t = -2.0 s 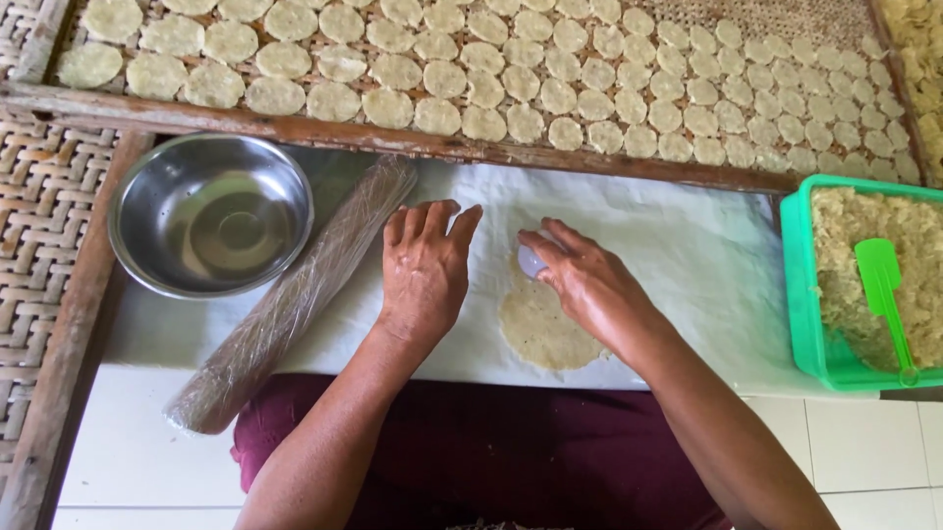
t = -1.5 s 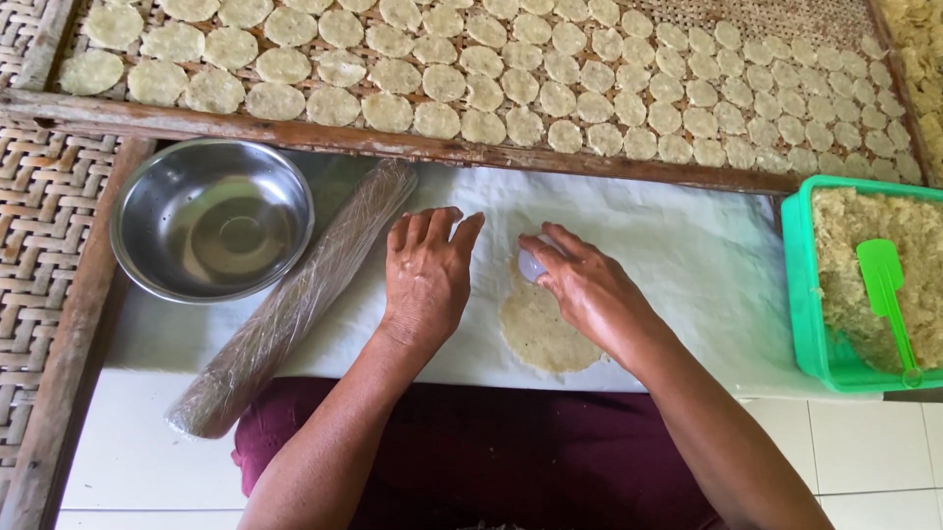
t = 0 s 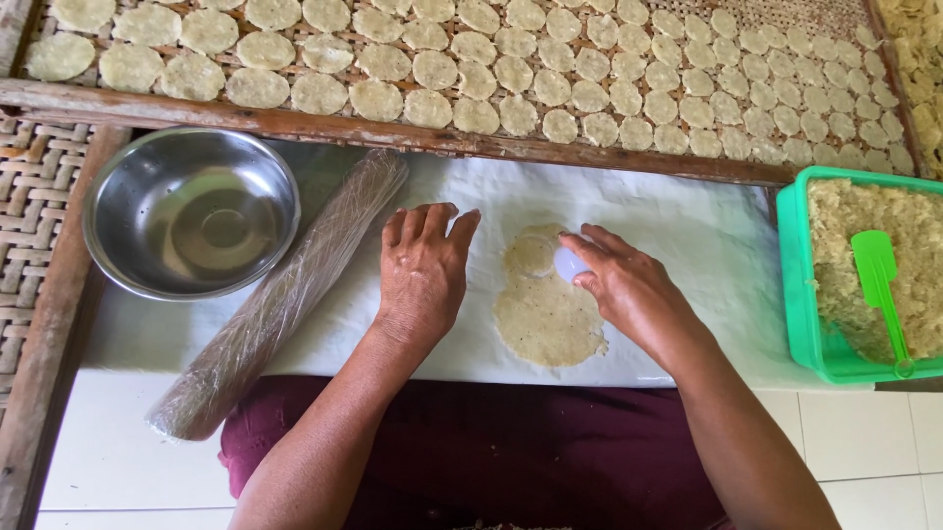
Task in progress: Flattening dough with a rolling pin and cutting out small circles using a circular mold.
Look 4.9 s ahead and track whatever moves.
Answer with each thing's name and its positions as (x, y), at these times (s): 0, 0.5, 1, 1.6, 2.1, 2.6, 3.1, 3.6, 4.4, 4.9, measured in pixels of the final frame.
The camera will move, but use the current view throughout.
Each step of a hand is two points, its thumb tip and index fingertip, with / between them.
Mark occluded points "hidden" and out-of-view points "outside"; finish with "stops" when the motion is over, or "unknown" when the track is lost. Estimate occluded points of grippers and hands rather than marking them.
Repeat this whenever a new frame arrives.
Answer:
small translucent white circular mold: (569, 264) (574, 261) (577, 258) (628, 244) (529, 304) (522, 302) (523, 303) (604, 278) (573, 299) (571, 301)
right hand: (576, 279)/(563, 236) (580, 279)/(566, 237) (582, 281)/(568, 237) (626, 263)/(631, 209) (537, 328)/(519, 282) (532, 322)/(509, 278) (532, 326)/(515, 281) (608, 295)/(602, 243) (577, 316)/(569, 271) (580, 318)/(568, 274)

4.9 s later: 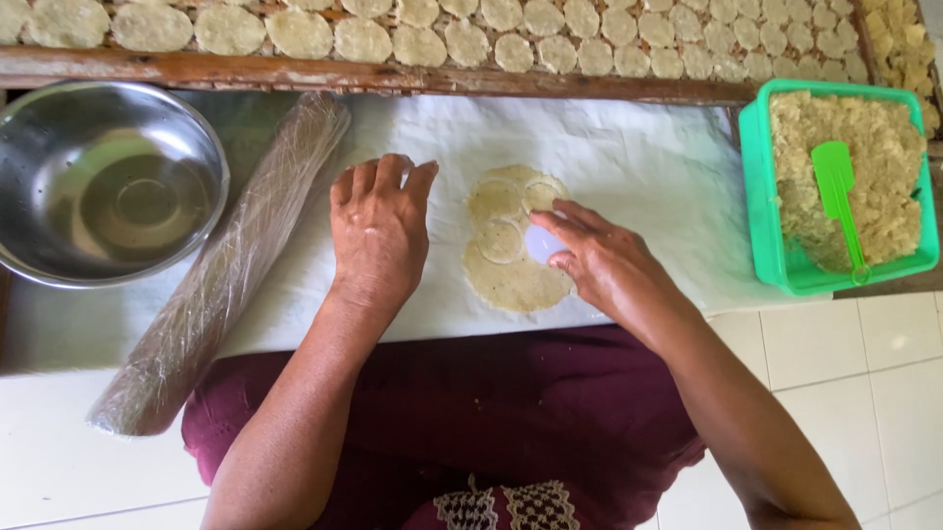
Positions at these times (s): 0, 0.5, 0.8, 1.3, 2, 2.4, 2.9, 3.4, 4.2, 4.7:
small translucent white circular mold: (542, 243) (592, 216) (564, 276) (557, 243) (546, 243) (547, 243) (548, 244) (511, 288) (499, 282) (498, 285)
left hand: (407, 203)/(429, 165) (402, 208)/(426, 166) (401, 209)/(424, 166) (405, 210)/(428, 168) (405, 211)/(429, 166) (412, 210)/(433, 171) (407, 213)/(430, 169) (409, 218)/(427, 170) (418, 223)/(433, 175) (419, 220)/(434, 173)
right hand: (552, 259)/(537, 215) (593, 238)/(585, 182) (575, 297)/(557, 245) (564, 261)/(552, 211) (556, 261)/(540, 213) (555, 263)/(535, 215) (554, 262)/(540, 213) (524, 311)/(497, 261) (518, 306)/(489, 262) (511, 306)/(492, 261)

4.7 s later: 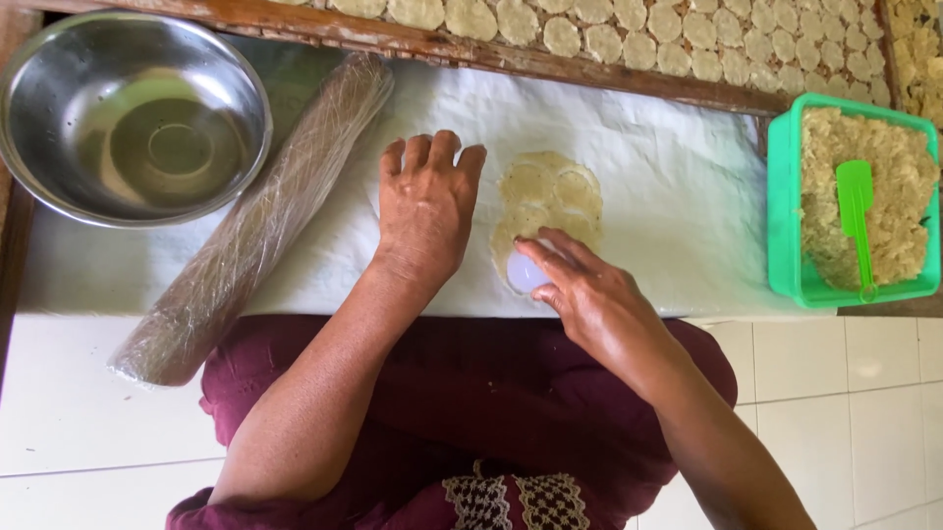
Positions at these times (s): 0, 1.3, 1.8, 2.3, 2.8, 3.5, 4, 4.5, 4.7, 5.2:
small translucent white circular mold: (526, 269) (575, 272) (569, 270) (572, 278) (572, 273) (669, 231) (682, 224) stops
right hand: (536, 292)/(523, 245) (579, 294)/(573, 243) (573, 291)/(571, 240) (574, 298)/(569, 246) (574, 300)/(568, 247) (665, 249)/(675, 200) (697, 192)/(695, 166) (570, 166)/(543, 148) (553, 185)/(514, 157) (549, 176)/(535, 168)

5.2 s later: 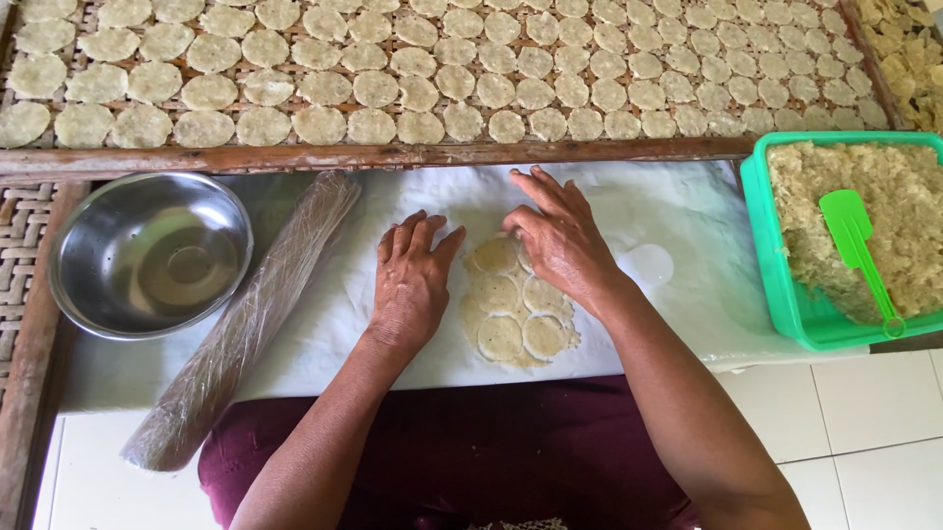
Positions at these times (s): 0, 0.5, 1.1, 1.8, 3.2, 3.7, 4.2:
pale dough scrap: (510, 233) (529, 221) (542, 205) (577, 247) (567, 266) (587, 260) (600, 237)
right hand: (524, 237)/(510, 232) (547, 216)/(547, 206) (561, 200)/(557, 191) (593, 257)/(588, 234) (575, 282)/(577, 270) (596, 264)/(608, 256) (624, 245)/(593, 226)

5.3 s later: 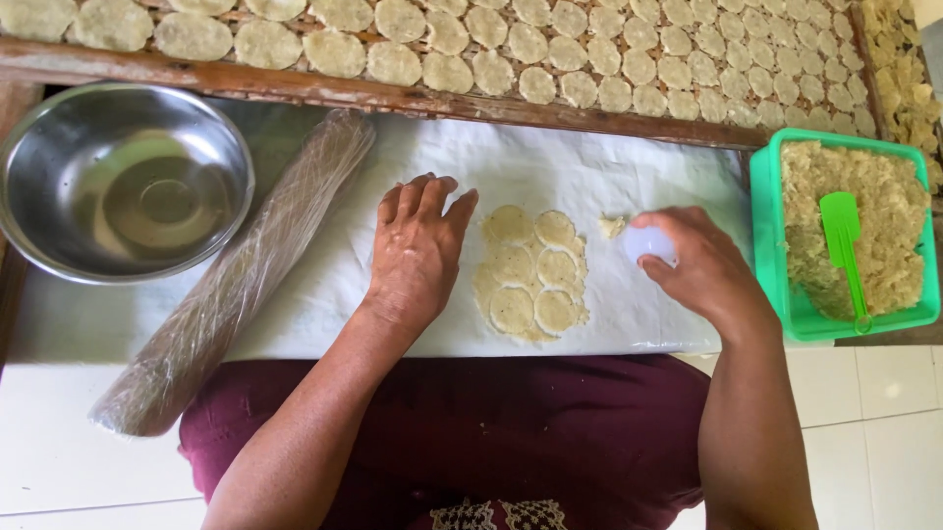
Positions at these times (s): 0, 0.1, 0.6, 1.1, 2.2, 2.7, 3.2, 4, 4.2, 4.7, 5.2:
small translucent white circular mold: (647, 244) (631, 231) (593, 254) (595, 256) (600, 250) hidden hidden hidden hidden (642, 238) (642, 238)
small pale dough trimming: hidden hidden hidden hidden hidden (593, 268) (596, 264) (592, 288) (590, 287) (613, 311) (591, 302)
right hand: (640, 268)/(634, 230) (624, 252)/(625, 206) (587, 272)/(582, 228) (588, 272)/(587, 224) (596, 269)/(598, 219) (643, 276)/(592, 245) (645, 275)/(605, 256) (606, 299)/(608, 294) (597, 304)/(602, 275) (625, 329)/(623, 315) (603, 308)/(585, 295)

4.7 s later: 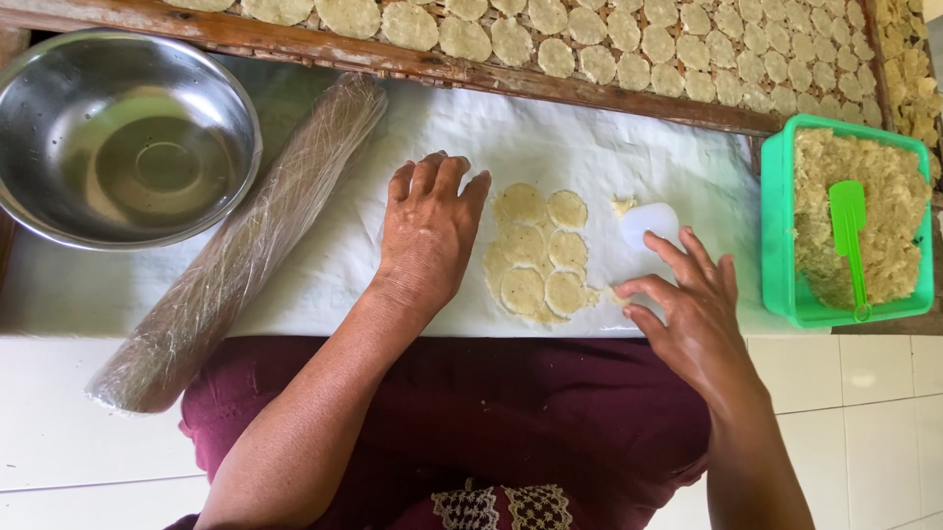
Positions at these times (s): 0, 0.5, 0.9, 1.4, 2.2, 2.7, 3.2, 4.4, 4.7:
small pale dough trimming: (616, 296) (595, 287) (627, 294) (600, 307) (615, 279) (631, 207) stops
right hand: (626, 315)/(625, 301) (606, 293)/(589, 279) (634, 310)/(634, 293) (609, 326)/(605, 312) (624, 297)/(630, 285) (644, 220)/(646, 216) (660, 210)/(645, 197) (677, 201)/(661, 184) (661, 201)/(669, 187)

